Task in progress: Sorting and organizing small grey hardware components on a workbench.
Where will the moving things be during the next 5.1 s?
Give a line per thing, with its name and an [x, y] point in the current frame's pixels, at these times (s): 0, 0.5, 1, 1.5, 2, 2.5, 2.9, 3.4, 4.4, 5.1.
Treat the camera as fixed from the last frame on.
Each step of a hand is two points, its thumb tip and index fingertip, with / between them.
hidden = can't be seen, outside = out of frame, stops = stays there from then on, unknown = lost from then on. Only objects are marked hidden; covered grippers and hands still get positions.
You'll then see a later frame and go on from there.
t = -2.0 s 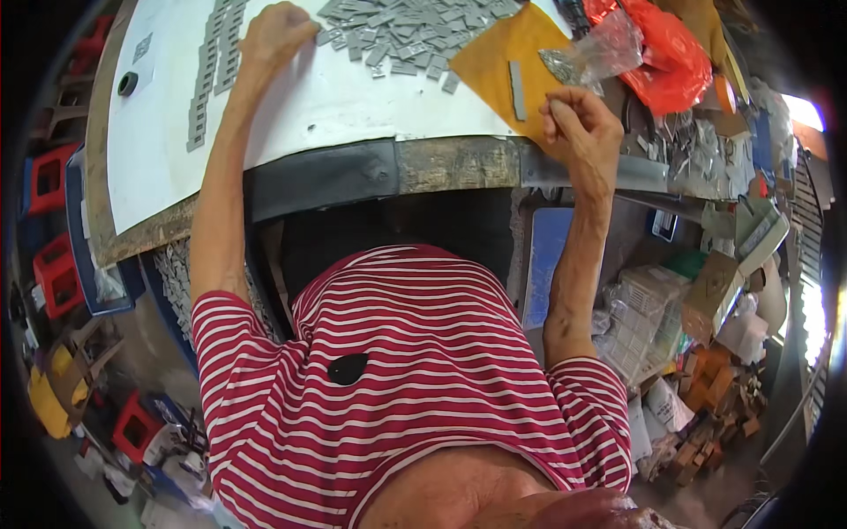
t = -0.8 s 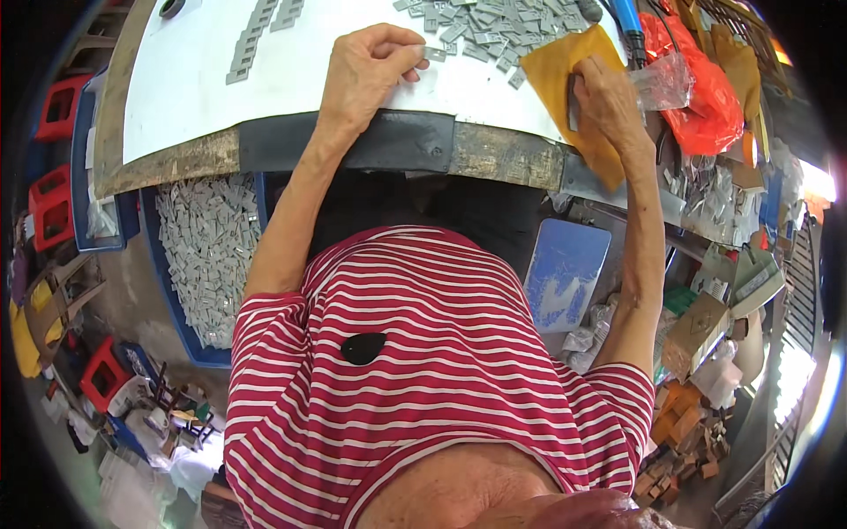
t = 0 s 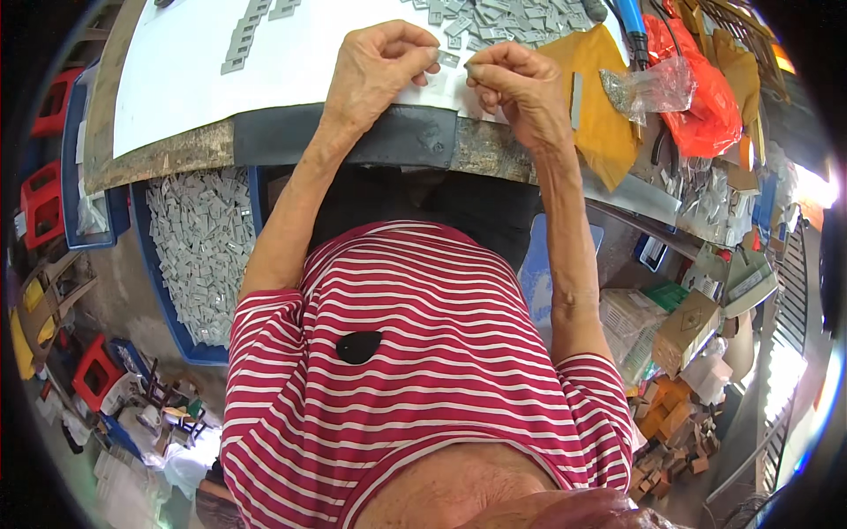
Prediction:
small grey rectangular plate: [447, 60] [448, 65] [448, 66] [446, 65] [447, 69] [459, 60] [442, 14] outside hidden hidden
left hand: [436, 54]/[438, 46] [435, 57]/[438, 53] [439, 60]/[442, 55] [439, 60]/[444, 53] [442, 63]/[448, 55] [451, 64]/[456, 48] [429, 14]/[427, 3] outside outside outside
right hand: [480, 68]/[475, 62] [467, 70]/[464, 61] [462, 70]/[462, 63] [463, 65]/[459, 62] [459, 69]/[455, 67] [472, 57]/[468, 56] [492, 40]/[477, 36] [513, 104]/[500, 94] [505, 143]/[496, 133] [592, 97]/[588, 88]

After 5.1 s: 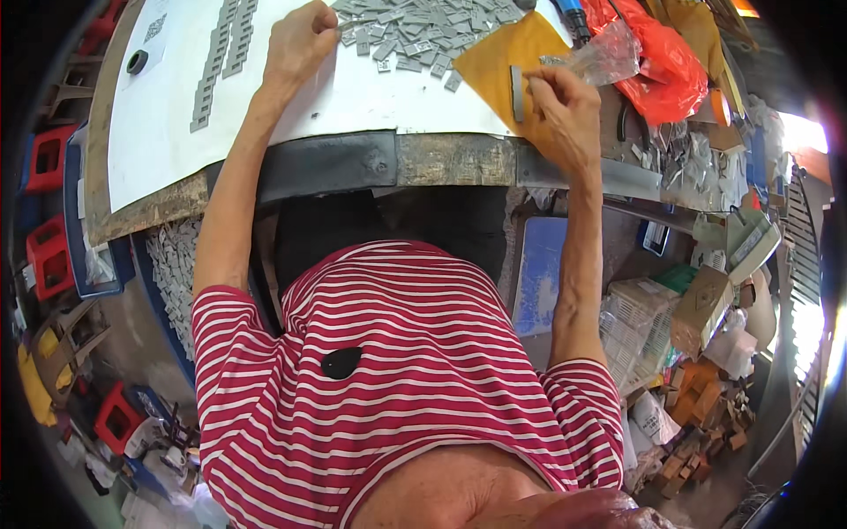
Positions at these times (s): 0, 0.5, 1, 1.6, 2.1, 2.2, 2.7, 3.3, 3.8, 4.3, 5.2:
small grey rectangular plate: [337, 30] [368, 55] [370, 66] [386, 67] [404, 84] [406, 88] [413, 99] stops
left hand: [334, 32]/[331, 27] [364, 60]/[371, 37] [365, 66]/[378, 41] [382, 71]/[389, 54] [387, 87]/[394, 76] [386, 90]/[395, 79] [393, 100]/[408, 90] [402, 103]/[410, 81] [408, 107]/[417, 88] stops
right hand: [532, 86]/[528, 79] [522, 66]/[523, 64] [526, 69]/[526, 64] [491, 73]/[487, 68] [425, 79]/[416, 73] [422, 83]/[416, 75] [422, 94]/[420, 90] [426, 96]/[424, 88] [431, 101]/[429, 91] [432, 103]/[428, 93] [431, 94]/[427, 90]

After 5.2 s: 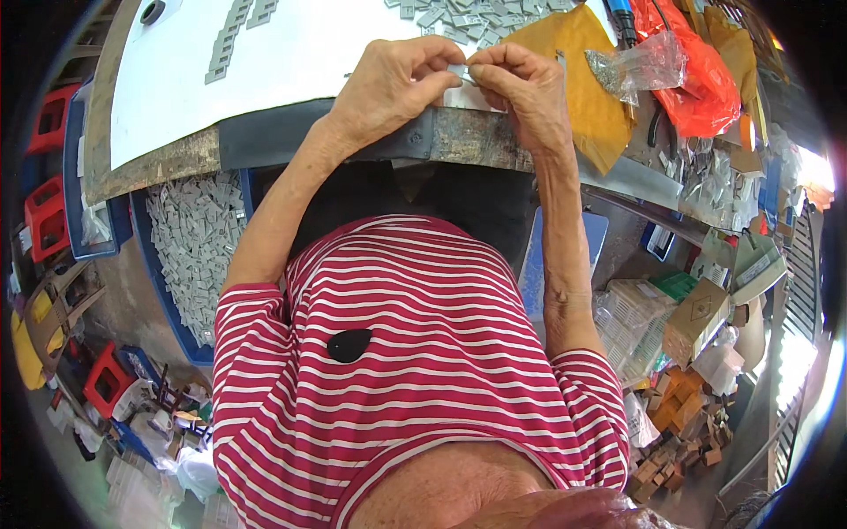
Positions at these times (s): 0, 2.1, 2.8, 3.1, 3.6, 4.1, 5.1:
small grey rectangular plate: [459, 71] outside hidden hidden hidden hidden hidden
left hand: [454, 78]/[461, 63] outside [373, 8]/[377, 2] [372, 31]/[375, 28] [373, 34]/[377, 28] [370, 34]/[377, 27] [386, 34]/[392, 25]
right hand: [477, 69]/[472, 65] [552, 131]/[543, 125] [567, 53]/[569, 49] [567, 52]/[569, 47] [565, 51]/[567, 46] [572, 55]/[569, 48] [569, 60]/[569, 54]

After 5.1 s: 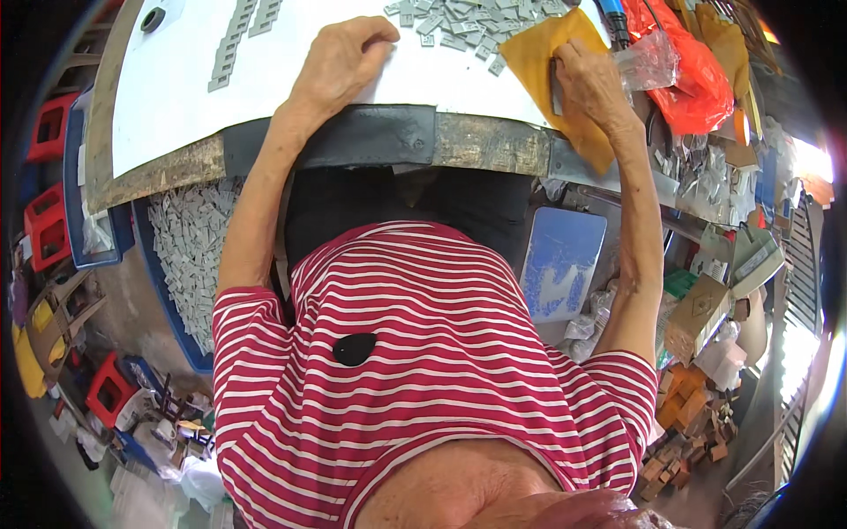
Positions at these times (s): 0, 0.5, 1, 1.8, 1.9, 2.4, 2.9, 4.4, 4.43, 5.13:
small grey rectangular plate: hidden hidden [425, 28] [447, 59] [448, 62] [437, 54] [439, 60] [449, 70] stops
tiny metal clip: hidden hidden hidden [527, 75] [518, 73] [449, 66] [459, 68] [463, 71] [463, 71] [453, 75]
left hand: [385, 42]/[390, 33] [423, 17]/[421, 13] [422, 28]/[420, 15] [439, 62]/[443, 53] [440, 66]/[446, 55] [434, 61]/[437, 47] [433, 66]/[438, 54] [438, 75]/[446, 61] [438, 75]/[446, 61] [445, 81]/[454, 65]
right hand: [564, 63]/[563, 57] [562, 62]/[561, 55] [565, 60]/[567, 54] [542, 72]/[529, 76] [530, 70]/[518, 72] [461, 71]/[456, 66] [466, 70]/[465, 61] [476, 66]/[473, 57] [475, 66]/[473, 58] [464, 72]/[461, 66]

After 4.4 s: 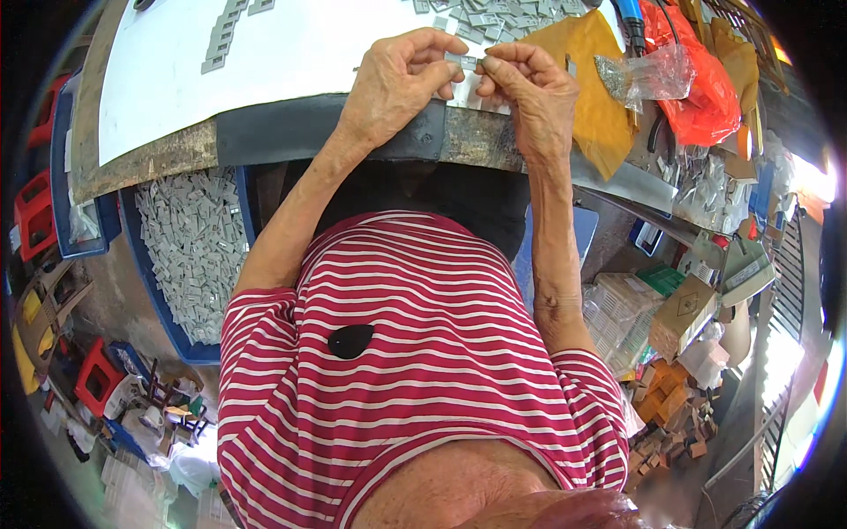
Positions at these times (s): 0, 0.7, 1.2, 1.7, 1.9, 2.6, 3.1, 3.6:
small grey rectangular plate: [464, 62] [461, 68] [465, 67] [471, 70] [469, 69] outside outside hidden
left hand: [454, 67]/[463, 53] [461, 74]/[471, 58] [462, 73]/[471, 58] [464, 79]/[465, 63] [464, 74]/[465, 58] outside outside outside
right hand: [493, 61]/[491, 52] [481, 66]/[477, 60] [485, 64]/[481, 62] [494, 68]/[485, 62] [491, 67]/[482, 62] [490, 75]/[477, 70] [486, 82]/[472, 77] [480, 89]/[469, 81]

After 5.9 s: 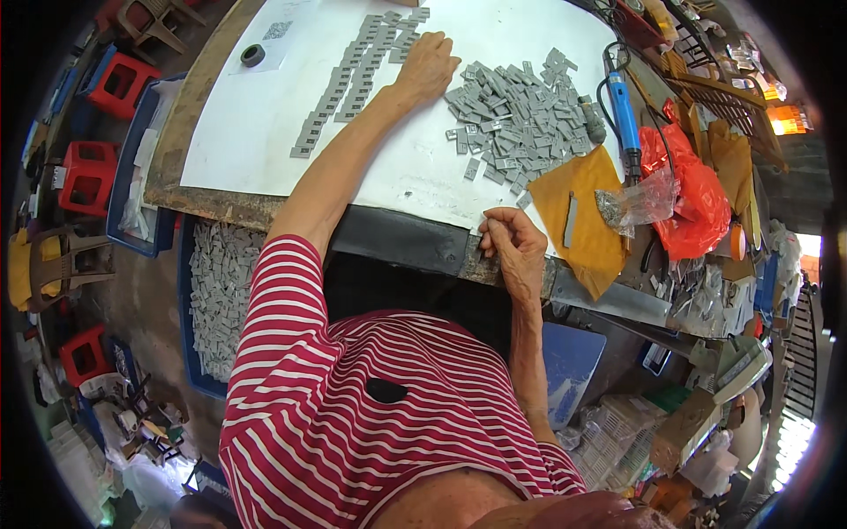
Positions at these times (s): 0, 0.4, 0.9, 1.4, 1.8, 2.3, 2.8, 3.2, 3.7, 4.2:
small grey rectangular plate: hidden hidden hidden [449, 111] [444, 139] [452, 155] [451, 156] [457, 167] [479, 195] [483, 205]
left hand: [458, 64]/[450, 53] [454, 58]/[445, 42] [451, 93]/[455, 79] [445, 113]/[450, 100] [440, 143]/[436, 137] [447, 164]/[443, 157] [446, 167]/[443, 161] [455, 175]/[454, 167] [474, 200]/[478, 192] [477, 209]/[482, 201]
right hand: [492, 223]/[486, 214] [491, 223]/[486, 215] [490, 223]/[486, 215] [533, 231]/[526, 221] [584, 202]/[585, 195] [573, 192]/[578, 194] [588, 194]/[591, 193] [567, 213]/[573, 211] [567, 204]/[564, 209] [562, 199]/[563, 199]

